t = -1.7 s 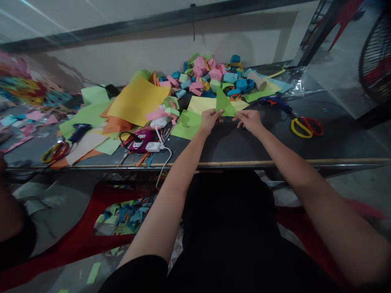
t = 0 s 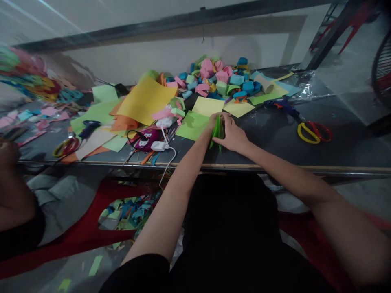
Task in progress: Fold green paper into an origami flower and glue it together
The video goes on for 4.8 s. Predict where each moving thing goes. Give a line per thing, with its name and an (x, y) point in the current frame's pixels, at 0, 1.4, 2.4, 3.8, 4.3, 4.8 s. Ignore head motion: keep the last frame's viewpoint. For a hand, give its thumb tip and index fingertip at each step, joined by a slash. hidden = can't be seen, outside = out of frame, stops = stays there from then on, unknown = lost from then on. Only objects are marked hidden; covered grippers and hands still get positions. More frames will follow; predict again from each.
green origami paper: (218, 129) (241, 109) (242, 110) (226, 126) (228, 127) (235, 128)
right hand: (216, 138)/(221, 114) (241, 110)/(243, 113) (253, 100)/(257, 112) (245, 120)/(242, 124) (228, 125)/(234, 128) (236, 115)/(239, 118)

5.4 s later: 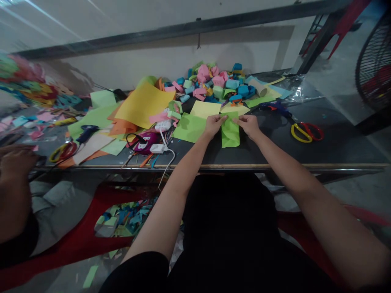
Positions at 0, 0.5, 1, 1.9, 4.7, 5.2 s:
green origami paper: (230, 130) (231, 132) (224, 121) (228, 116) (230, 124) (231, 125)
left hand: (230, 113)/(223, 122) (231, 115)/(225, 122) (216, 105)/(218, 111) (231, 121)/(229, 122) (227, 111)/(225, 119) (231, 116)/(220, 125)
right hand: (229, 118)/(236, 121) (234, 112)/(237, 119) (225, 128)/(237, 128) (231, 117)/(232, 117) (236, 112)/(241, 123) (234, 114)/(241, 125)

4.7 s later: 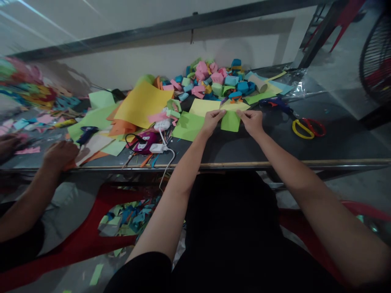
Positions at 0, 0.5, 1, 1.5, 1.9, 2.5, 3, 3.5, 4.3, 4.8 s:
green origami paper: (230, 121) (231, 123) (230, 122) (232, 121) (232, 122) (235, 118) (234, 117) (231, 112) (228, 117) (227, 119)
left hand: (227, 109)/(225, 116) (231, 113)/(220, 123) (230, 112)/(216, 123) (230, 111)/(221, 122) (230, 111)/(223, 122) (236, 118)/(227, 126) (230, 116)/(225, 122) (228, 109)/(221, 122) (223, 108)/(220, 116) (221, 104)/(215, 118)
right hand: (236, 109)/(241, 120) (234, 111)/(242, 122) (233, 112)/(237, 120) (234, 112)/(240, 119) (232, 113)/(235, 119) (236, 108)/(236, 118) (237, 108)/(243, 120) (225, 118)/(232, 125) (225, 123)/(231, 127) (226, 121)/(231, 125)

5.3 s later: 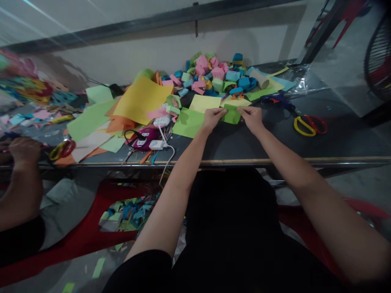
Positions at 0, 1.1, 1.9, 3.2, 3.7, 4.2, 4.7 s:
left hand: (229, 109)/(225, 114) (230, 108)/(219, 115) (231, 111)/(222, 118) (230, 113)/(225, 117) (228, 108)/(224, 114) (233, 125)/(229, 102) (232, 125)/(228, 101)
right hand: (235, 106)/(235, 111) (232, 110)/(235, 116) (232, 113)/(236, 118) (228, 112)/(238, 119) (228, 113)/(236, 119) (231, 108)/(238, 118) (233, 106)/(237, 116)

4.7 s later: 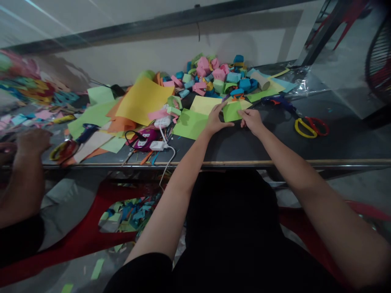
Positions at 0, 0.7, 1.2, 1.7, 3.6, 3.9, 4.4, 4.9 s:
green origami paper: (232, 112) (234, 111) (236, 115) (236, 115) (230, 111) (236, 112) (236, 114) (240, 116)
left hand: (233, 126)/(229, 101) (229, 111)/(229, 109) (233, 116)/(235, 116) (235, 115)/(236, 116) unknown
right hand: (234, 107)/(238, 117) (237, 111)/(236, 109) (236, 115)/(237, 114) (236, 113)/(236, 113) (233, 111)/(236, 114) (238, 110)/(237, 112) (235, 116)/(234, 115) (236, 117)/(235, 115)

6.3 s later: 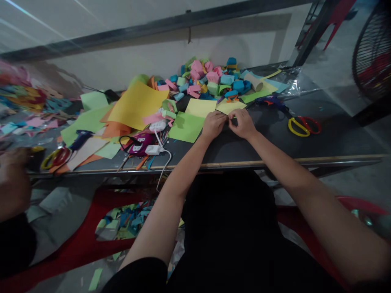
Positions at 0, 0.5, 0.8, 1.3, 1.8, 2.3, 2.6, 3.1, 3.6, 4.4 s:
green origami paper: (232, 120) (232, 118) (231, 118) (232, 117) (230, 116) (229, 114) (230, 112) (230, 111) (230, 112) (223, 115)
left hand: (226, 118)/(228, 120) (227, 117)/(228, 118) (224, 114)/(227, 114) (227, 117)/(226, 117) (225, 115)/(218, 124) (224, 112)/(217, 124) (224, 113)/(224, 108) (220, 112)/(223, 107) (223, 112)/(223, 109) (218, 111)/(219, 111)
right hand: (230, 120)/(228, 119) (236, 118)/(234, 118) (239, 116)/(237, 116) (229, 119)/(228, 114) (233, 110)/(231, 110) (223, 126)/(229, 100) (223, 124)/(229, 99) (224, 122)/(230, 100) (226, 118)/(229, 102) (226, 119)/(227, 111)

